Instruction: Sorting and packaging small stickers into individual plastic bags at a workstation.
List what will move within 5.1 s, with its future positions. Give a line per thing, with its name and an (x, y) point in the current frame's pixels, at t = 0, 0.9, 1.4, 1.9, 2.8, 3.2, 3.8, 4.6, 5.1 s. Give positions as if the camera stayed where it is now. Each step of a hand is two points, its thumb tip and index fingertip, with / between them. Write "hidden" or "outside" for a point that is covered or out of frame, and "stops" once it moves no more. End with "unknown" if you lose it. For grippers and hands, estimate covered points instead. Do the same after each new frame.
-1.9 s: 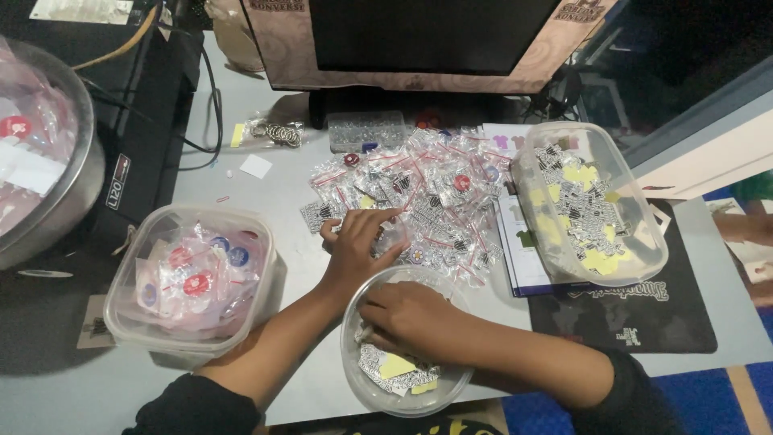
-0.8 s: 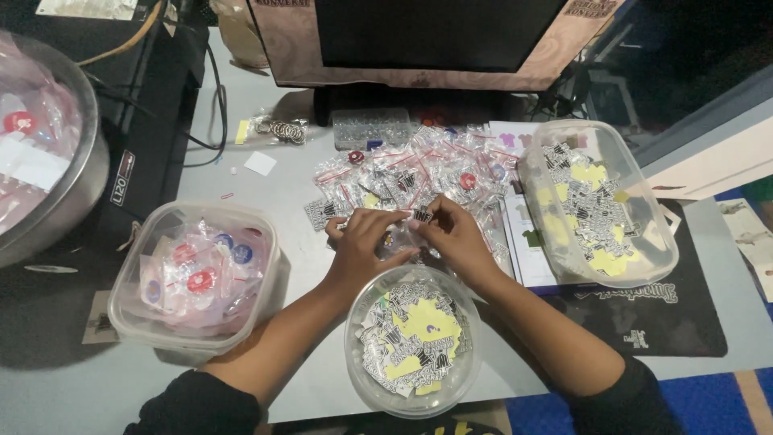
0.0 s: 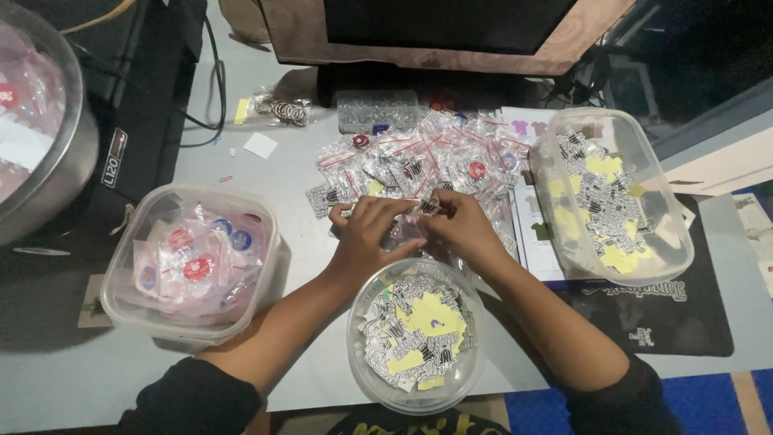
black-and-white patterned sticker: hidden hidden hidden hidden hidden hidden hidden (427, 236) (416, 216)
right hand: (416, 224)/(426, 221) (418, 226)/(422, 213) (415, 229)/(415, 216) (414, 228)/(418, 219) (423, 225)/(417, 214) (431, 218)/(429, 200) (391, 323)/(388, 313) (431, 244)/(439, 233) (423, 219)/(436, 214)

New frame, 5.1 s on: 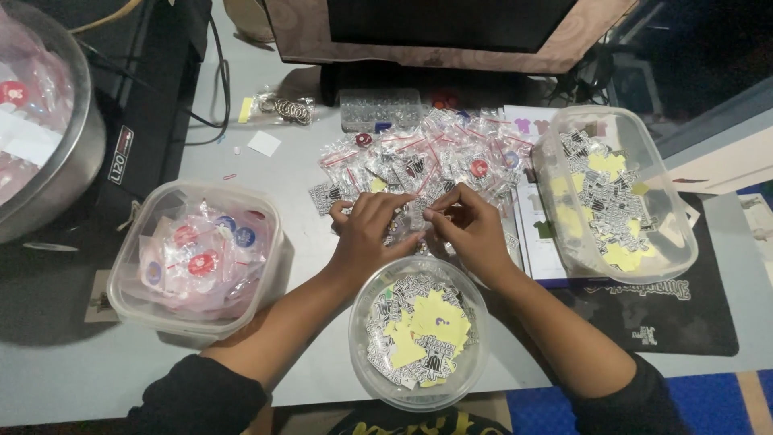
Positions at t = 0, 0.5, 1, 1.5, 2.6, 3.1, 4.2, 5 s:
left hand: (419, 236)/(413, 196) (422, 237)/(414, 198) (419, 237)/(417, 201) (421, 237)/(416, 203) (411, 218)/(411, 200) (412, 223)/(412, 214) (411, 223)/(410, 214) (409, 223)/(409, 206)
right hand: (425, 216)/(437, 212) (430, 220)/(430, 194) (432, 226)/(429, 217) (436, 223)/(433, 215) (430, 215)/(432, 208) (429, 213)/(432, 201) (426, 232)/(427, 223) (433, 223)/(427, 214)

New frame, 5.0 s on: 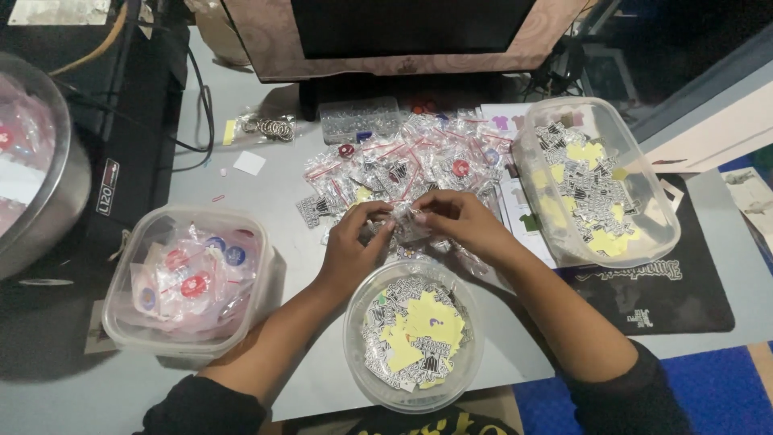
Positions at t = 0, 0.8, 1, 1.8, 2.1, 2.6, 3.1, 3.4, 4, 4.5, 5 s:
black-and-white patterned sticker: hidden hidden hidden hidden hidden (403, 277) (409, 215) (407, 216) (412, 217) (417, 224) (415, 213)
left hand: (395, 228)/(394, 211) (395, 230)/(392, 208) (393, 227)/(391, 208) (408, 243)/(399, 210) stops
right hand: (417, 226)/(411, 218) (422, 225)/(418, 214) (426, 227)/(416, 216) (410, 254)/(407, 248) (398, 307)/(387, 294) (412, 268)/(409, 257) (418, 219)/(424, 210) (419, 220)/(419, 210) (426, 223)/(426, 220) (426, 226)/(427, 220) (425, 212)/(427, 205)

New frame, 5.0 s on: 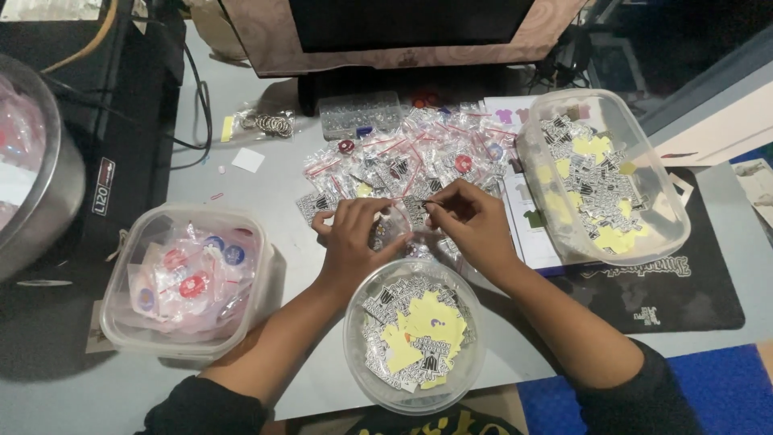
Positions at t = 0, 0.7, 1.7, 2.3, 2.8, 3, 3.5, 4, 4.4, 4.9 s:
left hand: (408, 240)/(393, 203) (413, 246)/(405, 209) (397, 227)/(397, 210) (399, 227)/(400, 213) (397, 225)/(397, 218) stops
right hand: (426, 210)/(428, 203) (416, 231)/(415, 211) (415, 227)/(413, 216) (417, 231)/(415, 221) (412, 235)/(410, 223) (412, 237)/(410, 225) (415, 235)/(411, 222) (421, 234)/(418, 224) (417, 240)/(416, 230) (422, 236)/(422, 227)

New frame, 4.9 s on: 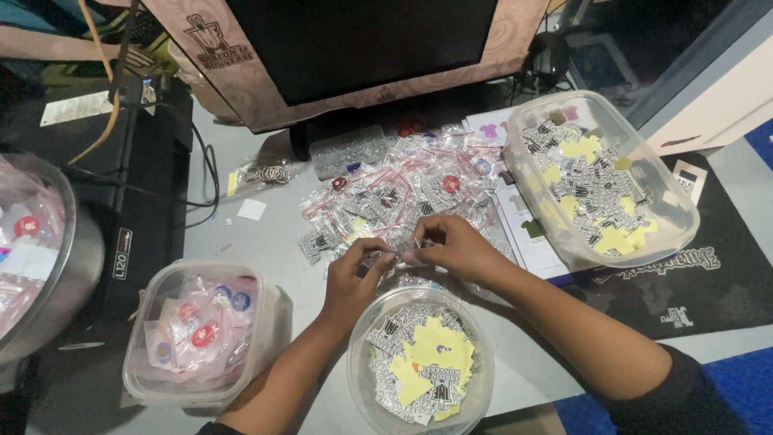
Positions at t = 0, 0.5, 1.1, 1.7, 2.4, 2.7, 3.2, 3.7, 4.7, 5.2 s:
small clear zip bag with flower button: (402, 254) (404, 254) (398, 256) (393, 239) (393, 240) (392, 242) (392, 243) (394, 242) (395, 247) (386, 243)
left hand: (391, 256)/(390, 250) (398, 265)/(394, 244) (389, 258)/(380, 239) (394, 263)/(375, 230) (389, 259)/(372, 233) (387, 258)/(376, 233) (393, 264)/(376, 235) (393, 265)/(374, 235) (397, 267)/(383, 238) (380, 255)/(375, 239)
right hand: (414, 261)/(413, 253) (413, 263)/(417, 254) (408, 268)/(402, 254) (414, 251)/(406, 241) (405, 255)/(399, 238) (406, 261)/(399, 246) (396, 254)/(400, 248) (399, 254)/(400, 252) (415, 264)/(400, 242) (406, 258)/(396, 246)

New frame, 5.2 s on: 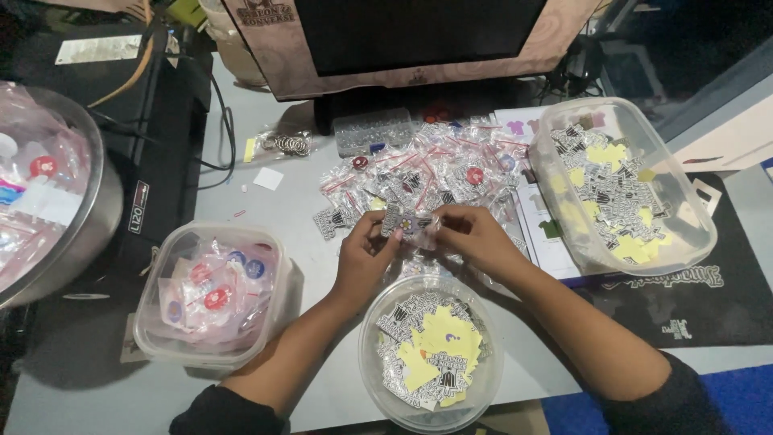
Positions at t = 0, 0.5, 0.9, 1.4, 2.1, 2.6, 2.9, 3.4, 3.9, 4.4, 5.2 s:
small clear zip bag with flower button: (409, 226) (415, 232) (413, 226) (451, 186) hidden hidden hidden hidden hidden hidden hidden
small clear zip bag with dark blue button: hidden hidden hidden hidden hidden hidden hidden hidden (238, 264) (198, 274) (332, 281)
left hand: (401, 238)/(396, 221) (417, 249)/(417, 231) (397, 230)/(406, 221) (397, 239)/(403, 221) (396, 271)/(402, 245) (190, 314)/(190, 287) (239, 325)/(235, 300) (241, 283)/(253, 266) (220, 264)/(226, 254) (178, 274)/(190, 256) (303, 279)/(308, 276)
right hand: (430, 243)/(419, 230) (431, 242)/(426, 233) (442, 211)/(429, 209) (469, 184)/(470, 164) (440, 211)/(442, 164) (437, 292)/(424, 234) (421, 272)/(412, 225) (423, 230)/(402, 197) (440, 241)/(425, 214) (427, 268)/(418, 211) (455, 218)/(429, 188)

